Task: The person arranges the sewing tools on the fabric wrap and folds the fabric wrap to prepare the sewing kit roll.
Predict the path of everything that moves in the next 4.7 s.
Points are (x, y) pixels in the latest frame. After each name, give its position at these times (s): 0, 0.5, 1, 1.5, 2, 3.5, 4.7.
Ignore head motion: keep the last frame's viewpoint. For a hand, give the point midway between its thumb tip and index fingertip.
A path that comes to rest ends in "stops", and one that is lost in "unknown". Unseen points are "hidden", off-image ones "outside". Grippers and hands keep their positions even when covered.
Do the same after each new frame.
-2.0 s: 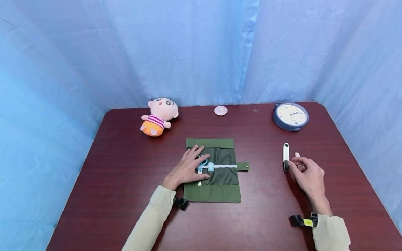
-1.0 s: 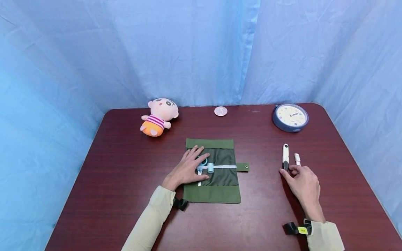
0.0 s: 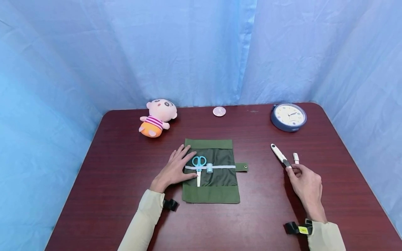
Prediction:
white thread snips with black blades: (280, 155) (281, 156) (283, 153) (287, 149) (287, 145) (225, 150) (218, 162)
right hand: (291, 166) (294, 164) (301, 157) (306, 145) (305, 138) (234, 133) (219, 144)

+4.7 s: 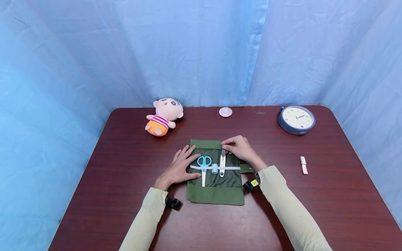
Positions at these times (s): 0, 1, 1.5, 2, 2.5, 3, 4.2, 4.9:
white thread snips with black blades: (223, 162) (222, 170) stops
right hand: (224, 145) (223, 153) (223, 154) (236, 145) (273, 140) (304, 146) (304, 160) (308, 157)

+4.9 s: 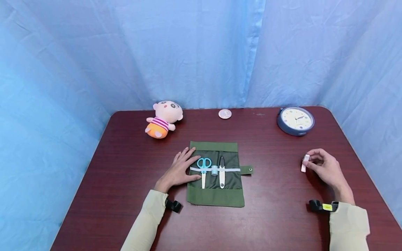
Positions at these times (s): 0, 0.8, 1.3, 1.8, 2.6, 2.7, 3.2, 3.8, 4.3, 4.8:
small white folded strip: (305, 163) (305, 160) (305, 159) (305, 159) (292, 155) (289, 154) (275, 151) (262, 150) (249, 150) (237, 154)
right hand: (307, 158) (307, 155) (307, 156) (307, 156) (293, 152) (291, 151) (277, 148) (264, 147) (251, 148) (239, 150)

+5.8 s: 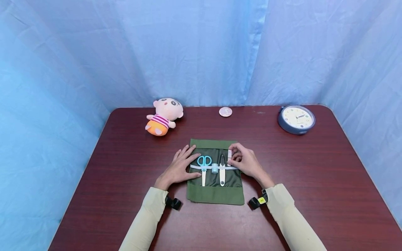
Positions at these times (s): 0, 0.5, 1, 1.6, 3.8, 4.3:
small white folded strip: (230, 158) (229, 159) (229, 160) (229, 160) (229, 167) (230, 167)

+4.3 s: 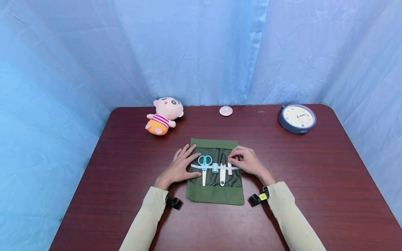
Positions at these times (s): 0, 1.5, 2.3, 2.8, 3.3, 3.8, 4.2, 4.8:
white thread snips with black blades: (223, 171) (223, 171) (228, 164) (230, 157) (232, 153) (231, 150) stops
small white folded strip: (230, 167) (230, 167) (233, 158) (233, 151) (231, 146) (228, 143) (225, 143) (225, 142)
green fabric tool wrap: (215, 171) (216, 171) (221, 167) (224, 162) (225, 159) stops
right hand: (231, 158) (230, 213) (244, 199) (251, 179) (251, 162) (247, 152) (243, 146) (243, 147)

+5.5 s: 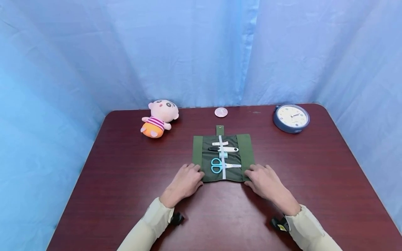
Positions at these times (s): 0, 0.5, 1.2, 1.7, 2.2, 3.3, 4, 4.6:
left hand: (205, 180) (204, 172) (205, 167) (205, 164) (207, 166) (207, 169) (204, 165) (203, 161)
right hand: (249, 179) (250, 172) (248, 165) (248, 163) (244, 167) (240, 163) stops

